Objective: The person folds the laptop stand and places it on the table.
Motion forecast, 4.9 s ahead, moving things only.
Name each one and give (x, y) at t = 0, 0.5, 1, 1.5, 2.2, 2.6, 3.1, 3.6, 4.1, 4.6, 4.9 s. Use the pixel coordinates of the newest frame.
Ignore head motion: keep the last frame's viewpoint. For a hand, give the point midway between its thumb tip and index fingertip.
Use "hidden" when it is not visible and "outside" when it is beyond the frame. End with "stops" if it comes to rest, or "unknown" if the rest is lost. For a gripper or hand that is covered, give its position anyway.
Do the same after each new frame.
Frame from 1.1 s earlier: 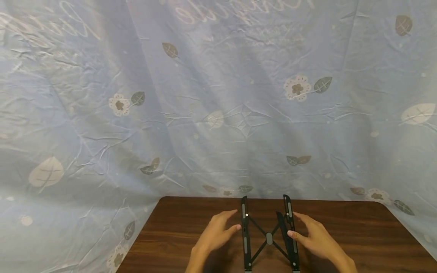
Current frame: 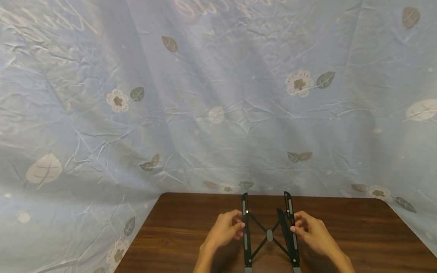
left hand: (237, 218) (237, 220) (237, 219) (238, 220) (238, 221) (239, 221) (239, 221) (239, 220) (244, 221) stops
right hand: (281, 221) (281, 222) (281, 222) (281, 222) (281, 222) (280, 222) (281, 222) (280, 221) (276, 222) (274, 224) (272, 225)

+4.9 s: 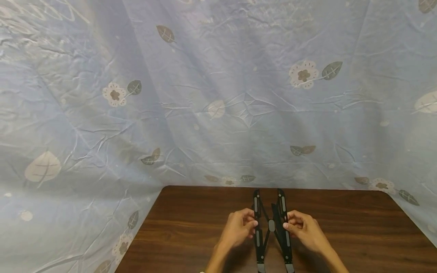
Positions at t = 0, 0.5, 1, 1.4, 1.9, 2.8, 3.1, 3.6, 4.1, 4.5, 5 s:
left hand: (249, 217) (251, 217) (252, 218) (255, 220) (257, 221) (259, 221) (259, 220) (259, 221) (259, 221) (259, 221) (257, 216)
right hand: (274, 219) (272, 220) (271, 220) (268, 221) (267, 222) (266, 222) (266, 223) (267, 224) (268, 225) (267, 226) (267, 229)

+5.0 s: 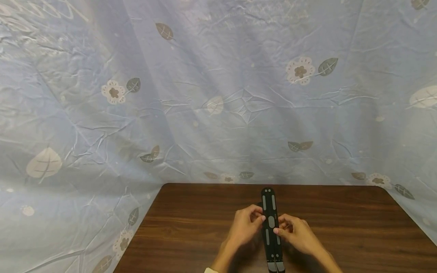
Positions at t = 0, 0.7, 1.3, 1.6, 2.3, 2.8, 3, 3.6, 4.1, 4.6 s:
left hand: (256, 212) (252, 203) (252, 198) (253, 195) (256, 188) stops
right hand: (265, 224) (265, 229) (265, 237) (267, 241) (269, 248) (269, 251) (270, 252) (270, 253) (271, 254) (274, 254)

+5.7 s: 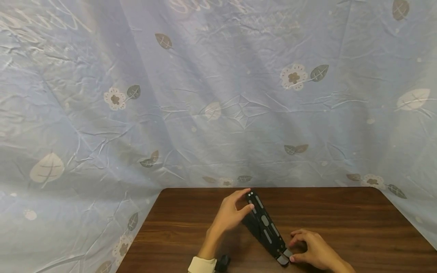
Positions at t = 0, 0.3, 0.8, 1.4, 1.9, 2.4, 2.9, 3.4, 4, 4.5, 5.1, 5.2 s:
left hand: (244, 194) (243, 195) (243, 196) (243, 197) (240, 194) (237, 198) (237, 201) (234, 203) (236, 210) (236, 216) (239, 224) (239, 225)
right hand: (279, 249) (282, 247) (286, 242) (287, 235) (284, 239) (285, 243) (285, 243) (285, 242) (286, 236) (287, 228) (284, 222) (284, 221)

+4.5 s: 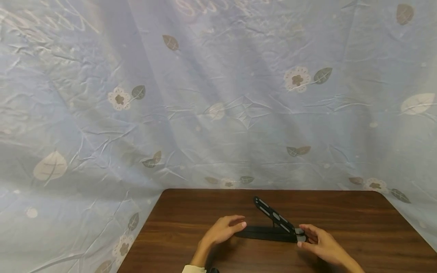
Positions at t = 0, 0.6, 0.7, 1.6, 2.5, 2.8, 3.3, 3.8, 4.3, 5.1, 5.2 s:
black folding laptop stand: (274, 223) (275, 225) (274, 225) (276, 228) (276, 229) (275, 230) (276, 233) (278, 234) (281, 235) stops
left hand: (238, 217) (241, 225) (241, 226) (243, 231) (247, 230) (248, 233) (253, 239) (259, 247) (264, 255) (270, 261) (270, 261)
right hand: (289, 230) (286, 224) (286, 223) (286, 223) (290, 231) (288, 228) (286, 222) (283, 220) (281, 216) (277, 212) (277, 211)

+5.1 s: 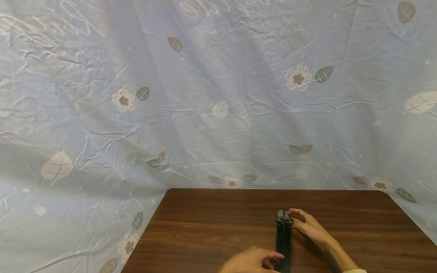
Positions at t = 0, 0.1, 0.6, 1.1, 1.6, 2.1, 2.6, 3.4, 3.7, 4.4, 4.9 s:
left hand: (272, 260) (272, 260) (272, 259) (273, 260) (274, 259) (269, 246) (263, 218) (272, 212) stops

